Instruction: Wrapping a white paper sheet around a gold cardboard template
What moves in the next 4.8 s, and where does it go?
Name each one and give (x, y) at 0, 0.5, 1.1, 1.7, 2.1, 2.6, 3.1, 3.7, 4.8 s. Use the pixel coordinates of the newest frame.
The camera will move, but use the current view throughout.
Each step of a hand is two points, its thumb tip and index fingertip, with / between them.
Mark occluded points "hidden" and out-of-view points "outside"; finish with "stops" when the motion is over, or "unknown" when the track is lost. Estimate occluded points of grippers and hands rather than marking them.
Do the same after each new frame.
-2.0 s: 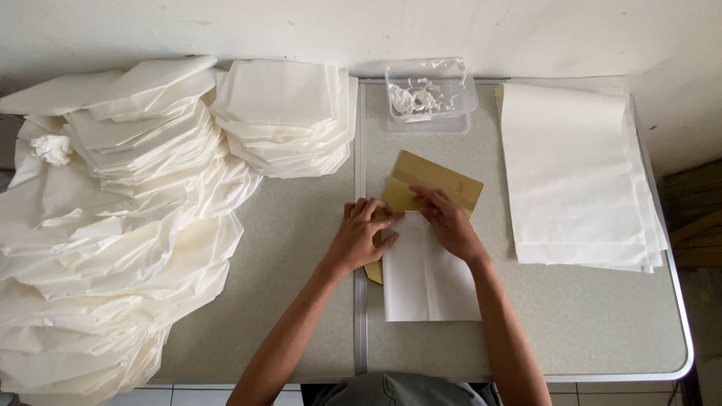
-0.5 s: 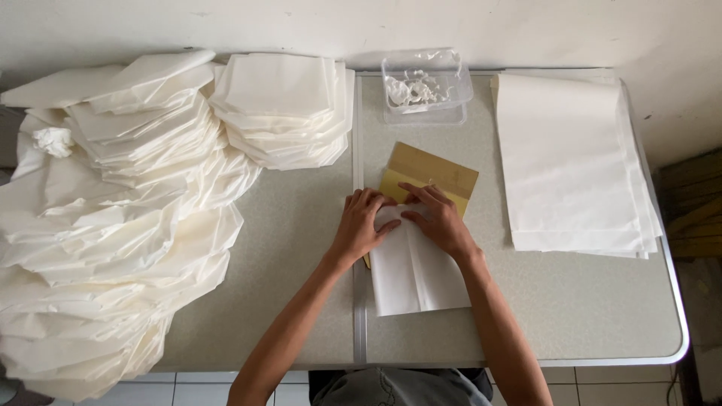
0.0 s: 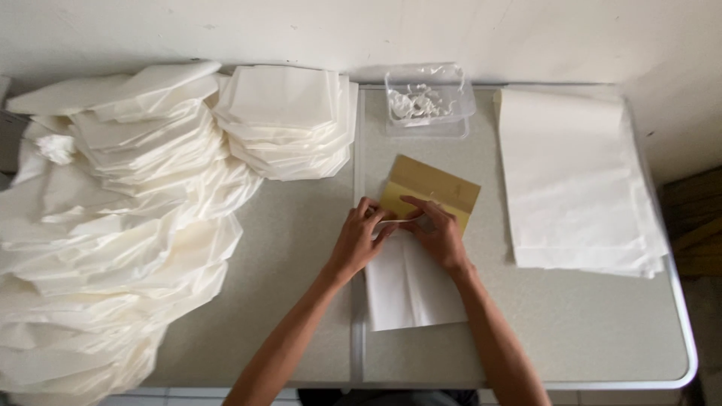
folded white paper bag: (413, 274) (415, 266) (398, 280) (374, 220) (367, 205) (393, 201) (387, 202) (387, 203) (402, 207)
left hand: (397, 226)/(393, 217) (394, 223)/(392, 214) (402, 243)/(401, 206) (426, 275)/(423, 246) (415, 254)/(413, 232) (414, 255)/(411, 236) (414, 252)/(414, 215) (408, 250)/(415, 221) (406, 261)/(414, 215)
right hand: (399, 228)/(401, 199) (414, 212)/(414, 195) (402, 234)/(396, 182) (418, 226)/(419, 197) (423, 213)/(422, 181) (433, 212)/(436, 183) (413, 228)/(420, 187) (437, 214)/(444, 175) (411, 243)/(426, 184)

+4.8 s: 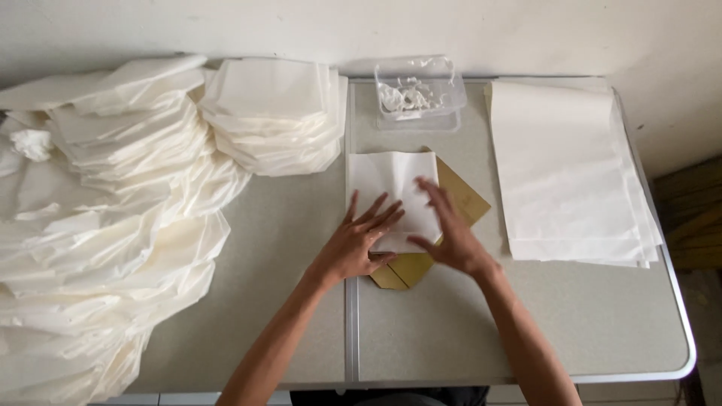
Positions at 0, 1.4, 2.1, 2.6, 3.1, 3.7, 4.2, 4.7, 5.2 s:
gold cardboard template: (446, 209) (404, 189) stops
folded white paper bag: (394, 202) (437, 251) (437, 248) (438, 251) (438, 248) (437, 249) (437, 248) (436, 242) (439, 212)
left hand: (399, 257)/(407, 210) (395, 240)/(392, 197) (394, 237)/(391, 190) (395, 238)/(394, 211) (394, 238)/(395, 205) (394, 237)/(395, 211) (396, 236)/(393, 214) (397, 238)/(394, 210) (400, 248)/(388, 226)
right hand: (404, 239)/(418, 177) (388, 238)/(401, 169) (387, 220)/(404, 157) (397, 212)/(406, 159) (398, 207)/(413, 159) (399, 207)/(406, 175) (391, 232)/(397, 180) (388, 225)/(395, 183) (387, 234)/(378, 193)

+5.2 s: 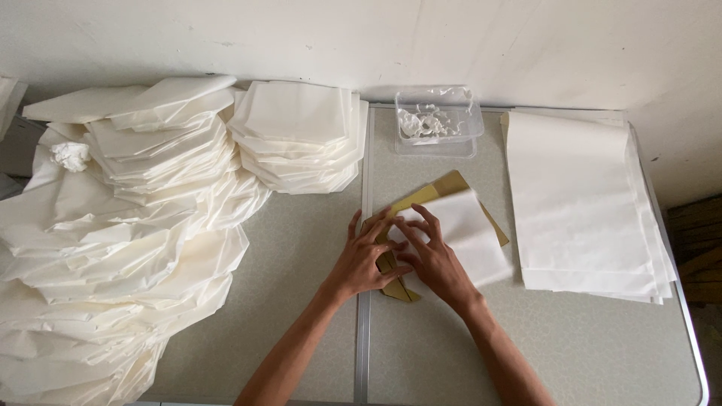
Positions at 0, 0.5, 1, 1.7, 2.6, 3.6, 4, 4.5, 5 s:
folded white paper bag: (453, 239) (448, 225) (405, 208) (399, 216) (398, 214) (401, 211) (402, 212) (425, 211) (412, 218)
left hand: (413, 273)/(401, 249) (412, 270)/(416, 247) (411, 264)/(408, 242) (415, 270)/(414, 251) (415, 269)/(415, 250) (413, 266)/(409, 257) (414, 266)/(411, 255) (407, 258)/(413, 249) (414, 265)/(412, 254)
right hand: (400, 257)/(394, 218) (412, 262)/(411, 211) (431, 235)/(439, 201) (421, 243)/(420, 219) (419, 245)/(421, 211) (419, 253)/(439, 195) (431, 244)/(455, 191) (435, 248)/(450, 198) (426, 253)/(443, 199)

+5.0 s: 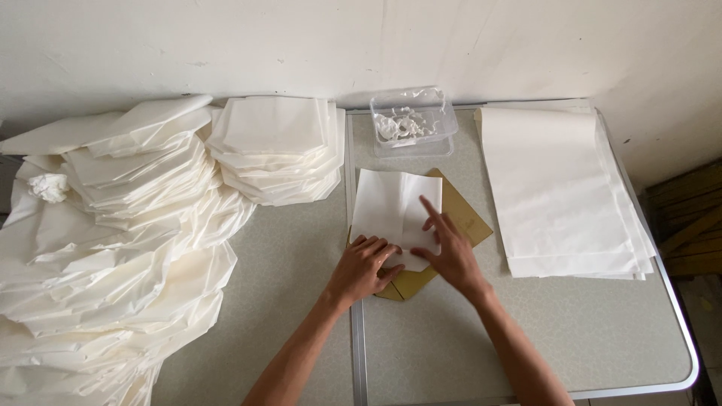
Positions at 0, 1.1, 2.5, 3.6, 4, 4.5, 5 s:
folded white paper bag: (396, 219) (401, 225) (396, 218) (412, 228) (426, 236) (423, 232) (408, 212)
left hand: (401, 265)/(399, 254) (400, 268)/(390, 269) (399, 263)/(391, 264) (367, 229)/(364, 214) (391, 250)/(374, 211) (395, 261)/(373, 198) (396, 265)/(399, 232)
right hand: (412, 252)/(424, 198) (404, 236)/(425, 178) (393, 204)/(424, 149) (417, 200)/(446, 164) (395, 247)/(407, 195) (377, 219)/(388, 169) (400, 273)/(397, 223)

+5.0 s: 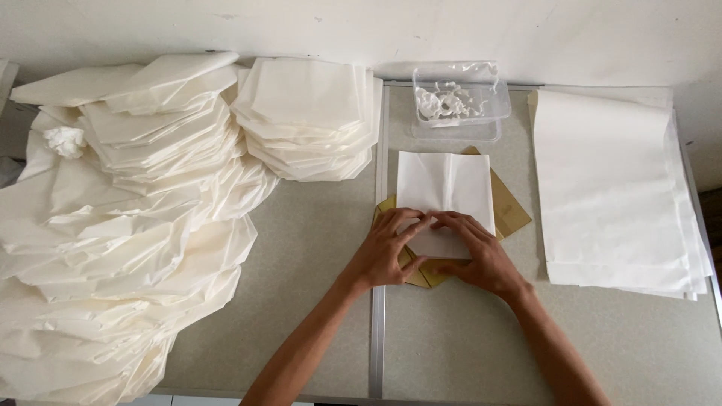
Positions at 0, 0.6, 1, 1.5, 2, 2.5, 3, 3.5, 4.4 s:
gold cardboard template: (500, 212) (500, 212) (500, 212) (500, 212) (500, 212) (500, 212) (500, 212) (500, 212) (451, 214)
folded white paper bag: (446, 203) (437, 192) (440, 195) (440, 199) (451, 186) (409, 76) (323, 102) (299, 95) (310, 99)
left hand: (425, 258)/(432, 223) (420, 240)/(424, 235) (425, 246)/(426, 238) (425, 248)/(431, 247) (427, 250)/(414, 259) (427, 241)/(408, 252) (415, 257)/(408, 252) (414, 252)/(407, 250) (429, 245)/(418, 253)
right hand: (430, 268)/(433, 215) (447, 244)/(448, 228) (443, 250)/(445, 227) (454, 250)/(435, 230) (471, 223)/(461, 217) (464, 103)/(511, 47) (340, 121)/(435, 77) (298, 119)/(377, 71) (509, 198)/(507, 178)

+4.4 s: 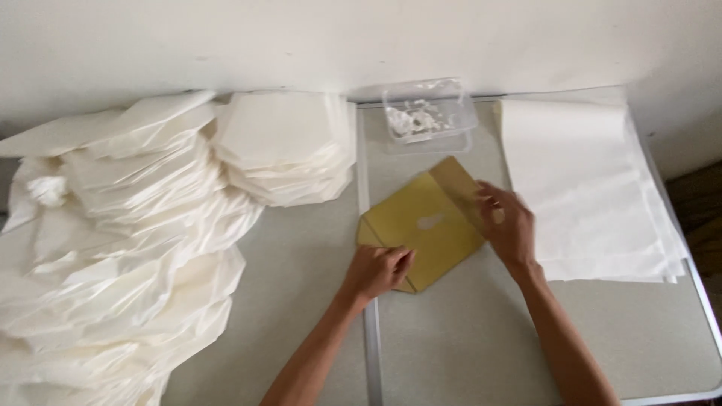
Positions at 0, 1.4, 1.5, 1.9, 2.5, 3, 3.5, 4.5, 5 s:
gold cardboard template: (429, 223) (466, 232) (466, 230) (423, 205) (443, 201) (478, 182) (457, 193) (451, 217) (440, 222)
flat white paper sheet: (578, 184) (599, 150) (605, 160) (531, 205) (491, 239) (442, 222) (442, 222) (409, 262) (421, 252)
left hand: (413, 256)/(404, 265) (402, 236)/(375, 230) (393, 230)/(378, 232) (346, 234)/(342, 239) (383, 241)/(375, 235) (388, 236)/(363, 203) (405, 252)/(400, 221) (389, 245)/(387, 219) (389, 245)/(376, 208)
right hand: (483, 201)/(478, 182) (557, 190)/(590, 168) (544, 189)/(582, 163) (451, 242)/(467, 192) (447, 245)/(464, 194) (498, 208)/(512, 181) (492, 215)/(502, 191) (475, 230)/(492, 181) (463, 226)/(479, 184)

